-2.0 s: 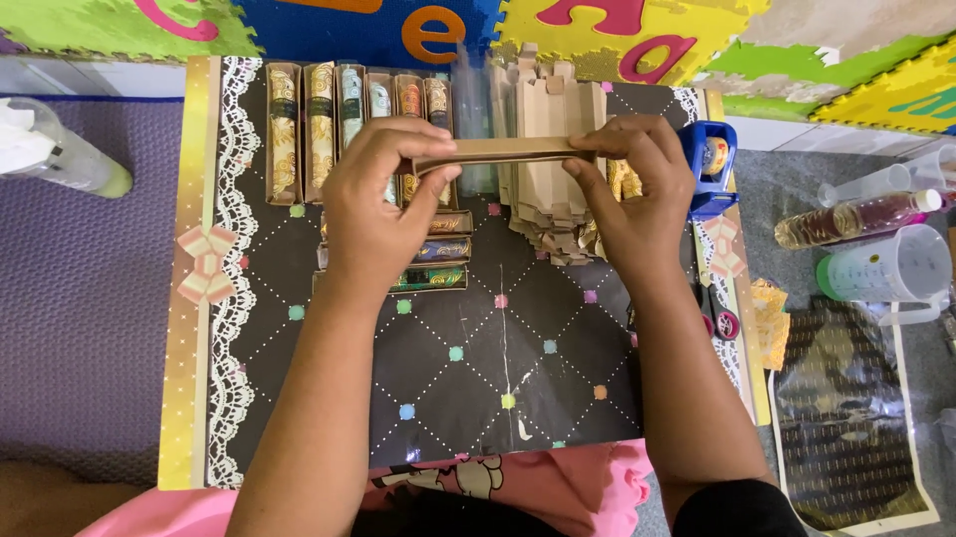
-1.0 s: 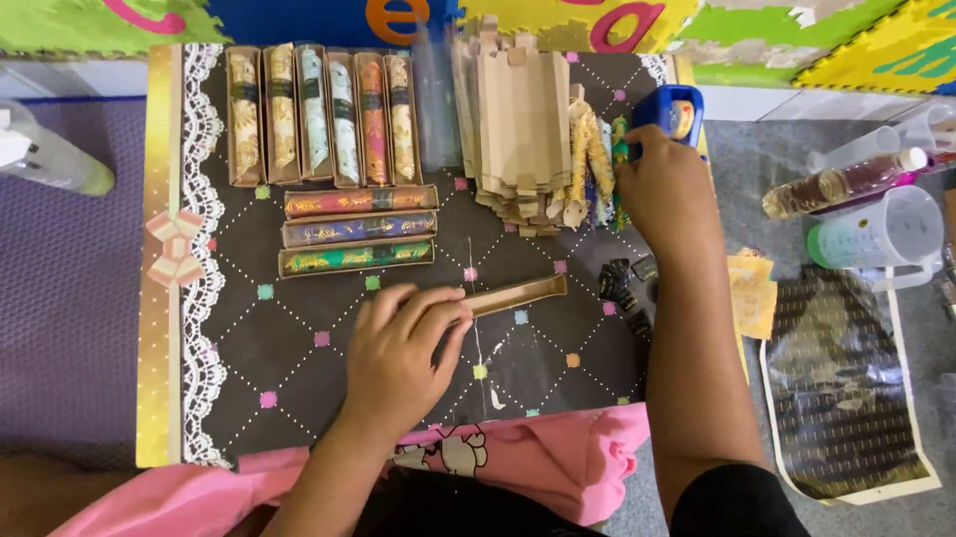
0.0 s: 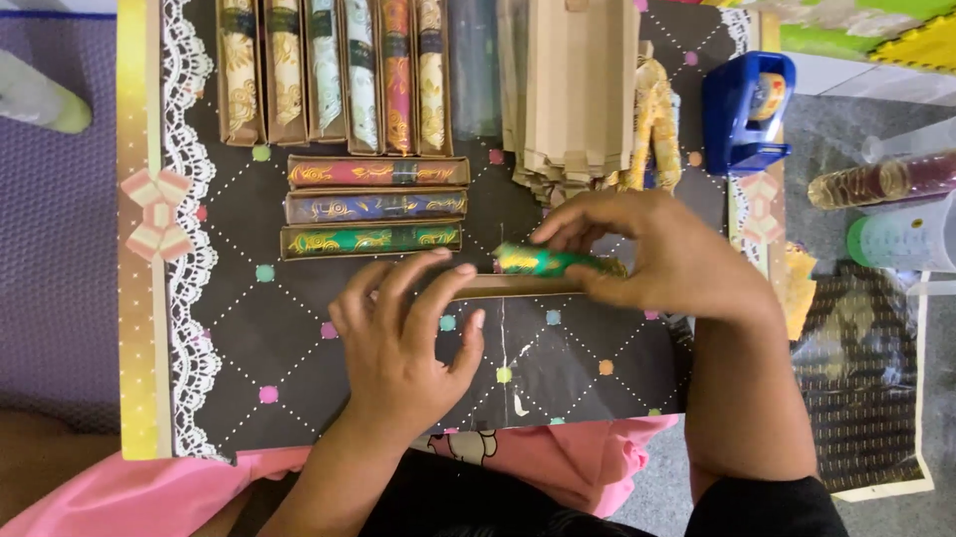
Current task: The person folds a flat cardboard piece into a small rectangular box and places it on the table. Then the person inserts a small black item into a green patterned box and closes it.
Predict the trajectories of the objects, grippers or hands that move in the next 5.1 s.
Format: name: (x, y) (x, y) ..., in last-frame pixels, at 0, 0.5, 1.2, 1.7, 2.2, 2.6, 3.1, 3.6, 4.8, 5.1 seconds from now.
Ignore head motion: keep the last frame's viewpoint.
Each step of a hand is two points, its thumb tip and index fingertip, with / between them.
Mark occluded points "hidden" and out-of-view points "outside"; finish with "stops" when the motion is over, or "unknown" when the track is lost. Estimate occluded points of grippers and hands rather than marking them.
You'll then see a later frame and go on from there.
green and gold patterned roll: (556, 264) (520, 285) (520, 284) (525, 285) (525, 284) (523, 285) (524, 286) (524, 290) (516, 290) (516, 290)
clear plastic lid: hidden hidden hidden hidden hidden hidden hidden hidden (467, 247) (420, 276)
left hand: (475, 307)/(465, 271) (476, 292)/(483, 272) (471, 294)/(472, 276) (474, 296)/(474, 266) (476, 293)/(478, 269) (475, 295)/(476, 270) (473, 298)/(475, 271) (474, 299)/(476, 275) (457, 313)/(420, 243) (409, 297)/(412, 258)
right hand: (572, 281)/(535, 238) (538, 297)/(512, 276) (525, 296)/(509, 277) (585, 271)/(576, 251) (573, 287)/(560, 281) (563, 284)/(553, 280) (553, 283)/(538, 284) (513, 176)/(533, 105) (559, 229)/(564, 221) (516, 262)/(497, 242)

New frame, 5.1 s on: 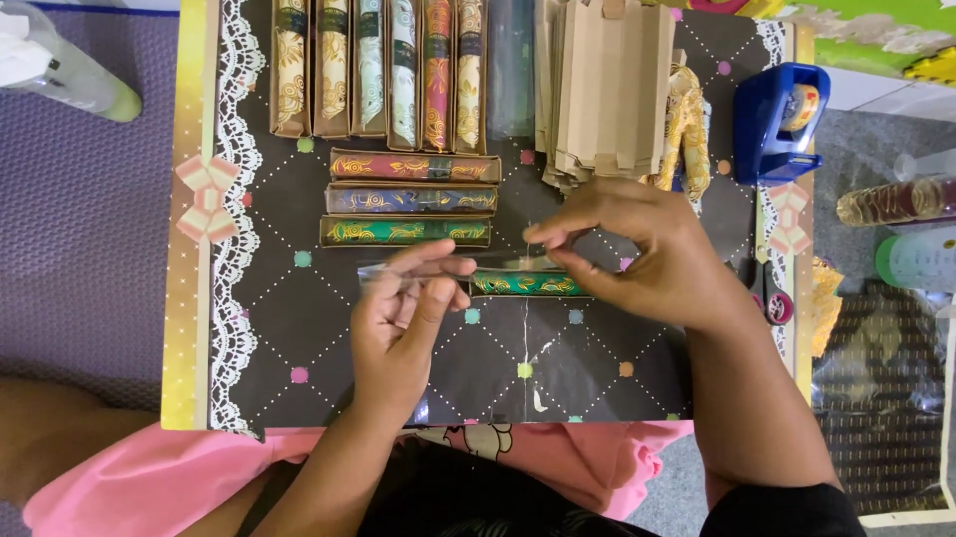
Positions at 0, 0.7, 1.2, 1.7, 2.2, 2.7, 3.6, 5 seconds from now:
clear plastic lid: (456, 265) (484, 291) (454, 277) (482, 278) (510, 276) (514, 274) (542, 283) (473, 298)
pile of small black labels: (730, 287) (730, 287) (730, 287) (730, 287) (730, 287) (730, 287) hidden (702, 306)
left hand: (445, 286)/(448, 249) (463, 292)/(489, 282) (392, 285)/(446, 268) (441, 302)/(454, 260) (478, 293)/(487, 267) (477, 288)/(489, 280) (502, 304)/(518, 291) (420, 324)/(433, 330)
right hand: (549, 257)/(532, 236) (498, 306)/(505, 292) (527, 287)/(498, 261) (546, 259)/(525, 255) (528, 300)/(512, 262) (525, 277)/(527, 271) (572, 308)/(544, 274) (706, 341)/(685, 268)

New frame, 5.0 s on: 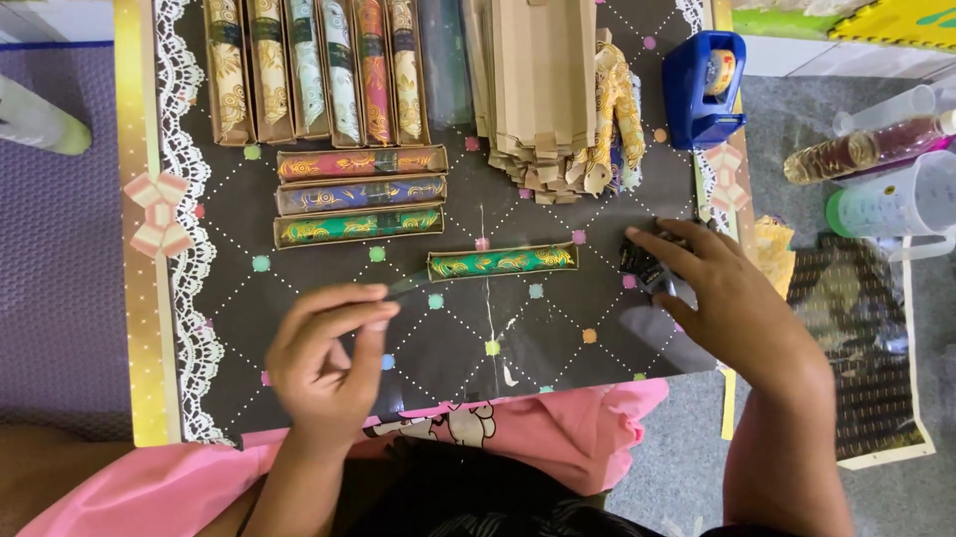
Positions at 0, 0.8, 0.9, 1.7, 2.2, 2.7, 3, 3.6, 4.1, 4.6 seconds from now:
clear plastic lid: (426, 279) (268, 297) (266, 300) (243, 323) (240, 324) hidden hidden hidden hidden hidden
pile of small black labels: (648, 265) (567, 316) (536, 313) (281, 285) (266, 290) stops
small black label with yellow backing: hidden (533, 319) (530, 320) (240, 287) (246, 283) (246, 283) (246, 283) (246, 283) (244, 269) (415, 255)
left hand: (376, 310)/(389, 312) (182, 368)/(183, 373) (175, 370)/(179, 375) (141, 407)/(142, 419) (118, 403)/(125, 422) (294, 297)/(313, 292) (473, 171)/(465, 156) (218, 221)/(225, 209) (224, 270)/(236, 263) (414, 266)/(403, 240)
right hand: (660, 301)/(631, 233) (566, 335)/(560, 295) (558, 340)/(538, 303) (311, 313)/(234, 303) (460, 393)/(403, 369) (338, 407)/(319, 354) (344, 403)/(337, 376) (361, 327)/(351, 315) (364, 316)/(345, 309) (417, 235)/(425, 253)

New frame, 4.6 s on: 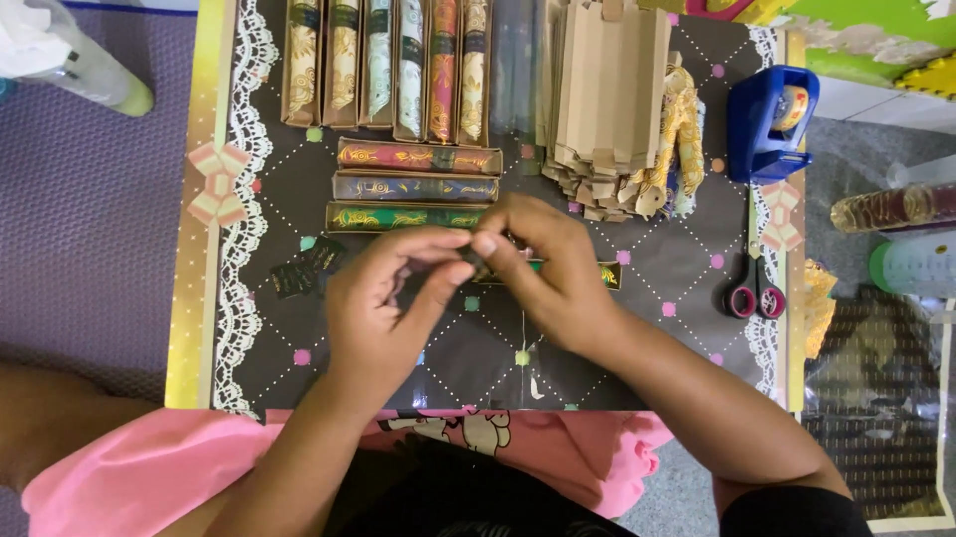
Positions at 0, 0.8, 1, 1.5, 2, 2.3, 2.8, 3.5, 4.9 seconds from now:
small black label with yellow backing: (472, 257) (489, 248) (487, 252) (482, 250) (487, 259) (493, 258) (486, 257) (499, 248) (521, 263)
left hand: (468, 268)/(461, 241) (487, 256)/(491, 229) (486, 258)/(486, 235) (482, 256)/(490, 225) (486, 278)/(483, 217) (488, 281)/(492, 253) (485, 269)/(475, 263) (482, 257)/(469, 229) (462, 247)/(474, 245)
right hand: (477, 237)/(479, 256) (492, 258)/(495, 253) (493, 261)/(492, 256) (490, 253)/(489, 256) (496, 260)/(493, 261) (503, 260)/(500, 265) (508, 257)/(499, 237) (507, 242)/(502, 238) (522, 274)/(526, 254)

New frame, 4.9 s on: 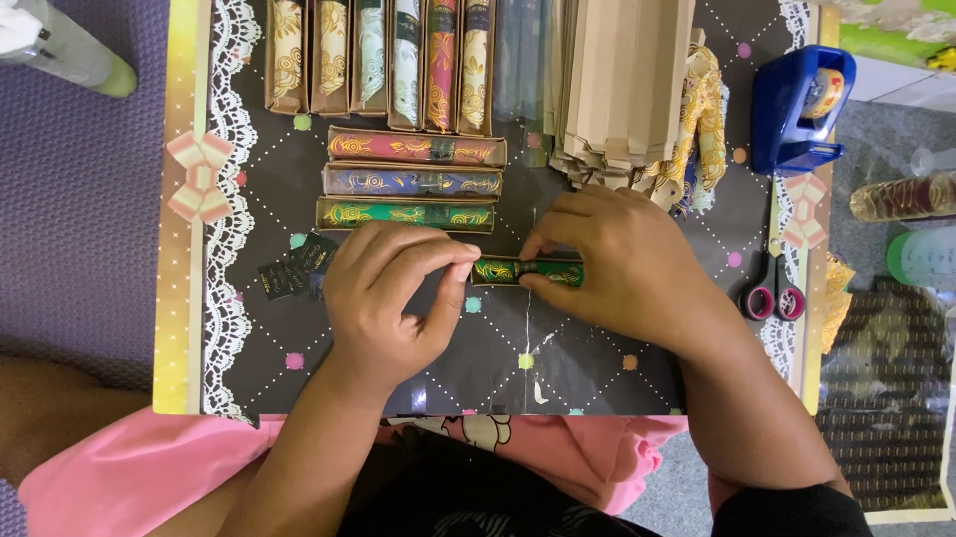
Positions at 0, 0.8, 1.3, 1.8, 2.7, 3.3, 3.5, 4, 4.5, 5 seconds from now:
clear plastic lid: hidden hidden hidden hidden hidden (528, 195) (525, 196) (524, 207) (565, 255) (566, 273)
left hand: (462, 257)/(475, 255) (462, 257)/(474, 255) (461, 258)/(474, 252) (413, 255)/(421, 253) (449, 250)/(457, 228) (443, 240)/(441, 198) (451, 245)/(452, 213) (449, 243)/(439, 204) (504, 282)/(513, 252) (490, 278)/(516, 249)
right hand: (527, 279)/(531, 257) (526, 288)/(536, 261) (528, 283)/(538, 261) (573, 167)/(584, 164) (660, 166)/(680, 166) (634, 174)/(643, 168) (637, 181)/(642, 167) (590, 183)/(596, 164) (631, 284)/(640, 239) (620, 297)/(633, 257)

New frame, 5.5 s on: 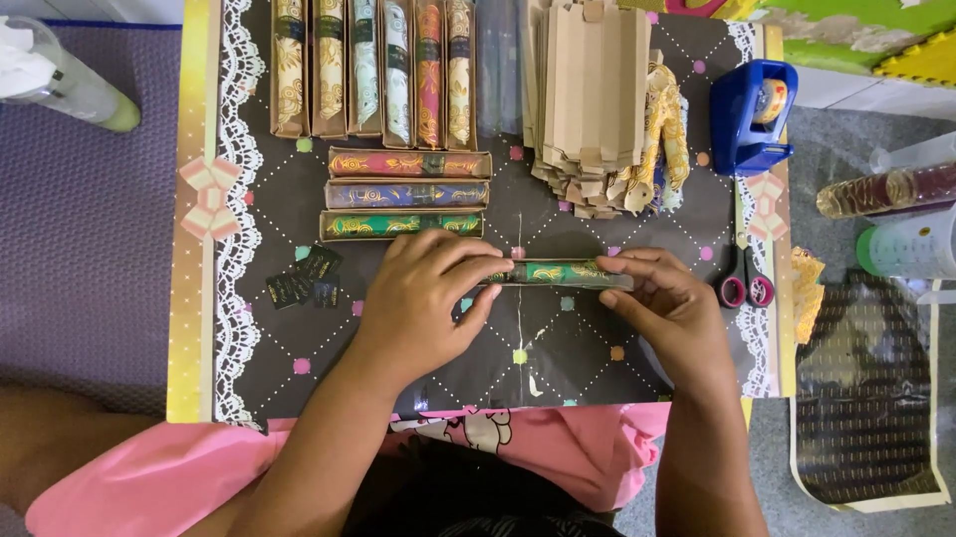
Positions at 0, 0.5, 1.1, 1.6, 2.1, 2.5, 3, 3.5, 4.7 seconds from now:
narrow brown cardboard box: (544, 276) (542, 275) (541, 277) (540, 277) (539, 277) (540, 276) (539, 277) (541, 274) (515, 288)
green and gold patterned roll: (544, 272) (542, 271) (541, 273) (540, 272) (539, 273) (540, 274) (539, 272) (541, 272) (515, 285)
clear plastic lid: (550, 272) (542, 269) (541, 271) (540, 271) (539, 271) (540, 272) (539, 270) (540, 270) (515, 283)
left hand: (493, 286)/(509, 267) (487, 280)/(500, 264) (485, 285)/(500, 269) (486, 286)/(503, 270) (488, 287)/(502, 267) (493, 283)/(502, 272) (493, 282)/(502, 270) (492, 282)/(504, 268) (459, 289)/(476, 292)
right hand: (605, 296)/(611, 260) (585, 282)/(584, 252) (584, 281)/(584, 255) (581, 277)/(583, 256) (581, 277)/(583, 255) (582, 278)/(580, 254) (589, 265)/(583, 246) (586, 270)/(582, 260) (554, 290)/(550, 283)

